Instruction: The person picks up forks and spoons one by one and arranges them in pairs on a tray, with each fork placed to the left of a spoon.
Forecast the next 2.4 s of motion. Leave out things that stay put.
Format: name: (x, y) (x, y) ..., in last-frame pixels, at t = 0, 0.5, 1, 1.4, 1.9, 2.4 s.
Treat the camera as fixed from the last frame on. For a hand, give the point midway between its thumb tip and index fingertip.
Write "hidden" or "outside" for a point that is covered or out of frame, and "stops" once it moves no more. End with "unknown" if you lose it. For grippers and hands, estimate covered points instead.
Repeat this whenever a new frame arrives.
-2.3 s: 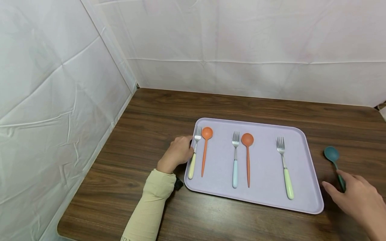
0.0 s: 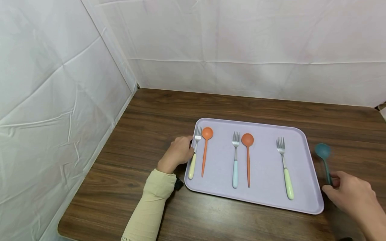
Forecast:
dark teal spoon: (326, 164) (321, 163) (314, 161) (311, 161) (302, 164) (298, 161)
right hand: (328, 178) (322, 177) (317, 176) (313, 176) (305, 177) (300, 174)

